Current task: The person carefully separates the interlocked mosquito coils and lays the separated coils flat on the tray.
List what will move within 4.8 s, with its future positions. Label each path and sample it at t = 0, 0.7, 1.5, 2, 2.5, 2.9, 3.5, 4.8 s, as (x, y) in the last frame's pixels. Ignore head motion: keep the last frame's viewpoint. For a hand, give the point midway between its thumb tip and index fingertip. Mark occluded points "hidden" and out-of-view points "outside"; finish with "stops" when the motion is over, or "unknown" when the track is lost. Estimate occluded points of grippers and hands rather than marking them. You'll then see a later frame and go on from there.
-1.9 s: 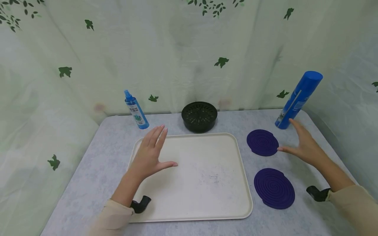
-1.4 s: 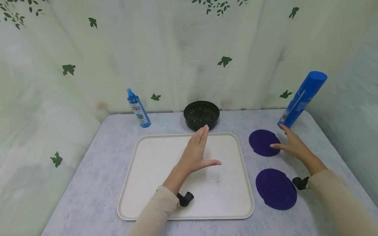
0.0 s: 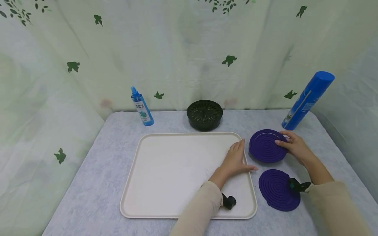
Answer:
purple spiral mosquito coil: (268, 146) (252, 147) (222, 151) (220, 152) (217, 152) (217, 155) (217, 157) (211, 154)
purple spiral mosquito coil: (268, 146) (252, 147) (223, 151) (221, 152) stops
left hand: (244, 153) (232, 145) (200, 148) (197, 148) (195, 148) (197, 149) (197, 150) (189, 144)
right hand: (271, 137) (257, 140) (233, 147) (230, 151) (229, 152) (226, 152) (226, 153) (228, 147)

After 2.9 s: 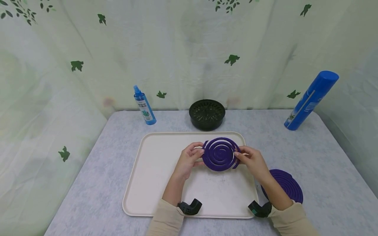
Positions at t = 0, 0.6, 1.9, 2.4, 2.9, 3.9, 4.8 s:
purple spiral mosquito coil: (220, 154) (219, 156) (213, 153) (182, 145) (172, 151) stops
purple spiral mosquito coil: (221, 154) (221, 156) (222, 154) (226, 147) (221, 150) (218, 150) (214, 151)
left hand: (199, 148) (199, 149) (192, 144) (160, 139) (153, 145) (158, 152) (177, 152)
right hand: (229, 152) (228, 153) (230, 147) (234, 141) (227, 143) (223, 152) (243, 151)

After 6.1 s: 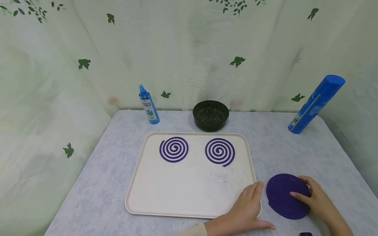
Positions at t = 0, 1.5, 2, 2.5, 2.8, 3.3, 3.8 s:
purple spiral mosquito coil: (288, 196) (232, 150) (226, 145) (222, 149) (220, 151) (218, 149) (213, 149)
purple spiral mosquito coil: (288, 196) (232, 150) (228, 145) (224, 149) (221, 151) (224, 148) (223, 147)
left hand: (262, 204) (216, 149) (223, 152) (214, 148) (213, 148) (213, 148) (205, 147)
right hand: (288, 185) (240, 146) (224, 144) (219, 146) (216, 148) (216, 152) (222, 150)

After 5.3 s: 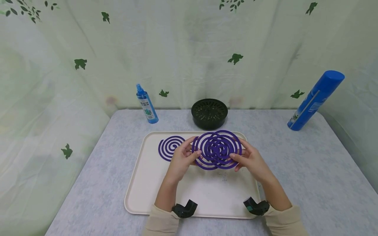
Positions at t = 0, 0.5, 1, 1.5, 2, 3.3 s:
purple spiral mosquito coil: (210, 151) (209, 159) (209, 148) (207, 146) (206, 151) (202, 149)
purple spiral mosquito coil: (225, 149) (231, 158) (230, 150) (228, 145) (231, 150) (236, 145)
left hand: (193, 144) (195, 149) (191, 143) (189, 140) (187, 143) (182, 142)
right hand: (226, 146) (231, 152) (232, 146) (234, 141) (237, 143) (244, 143)

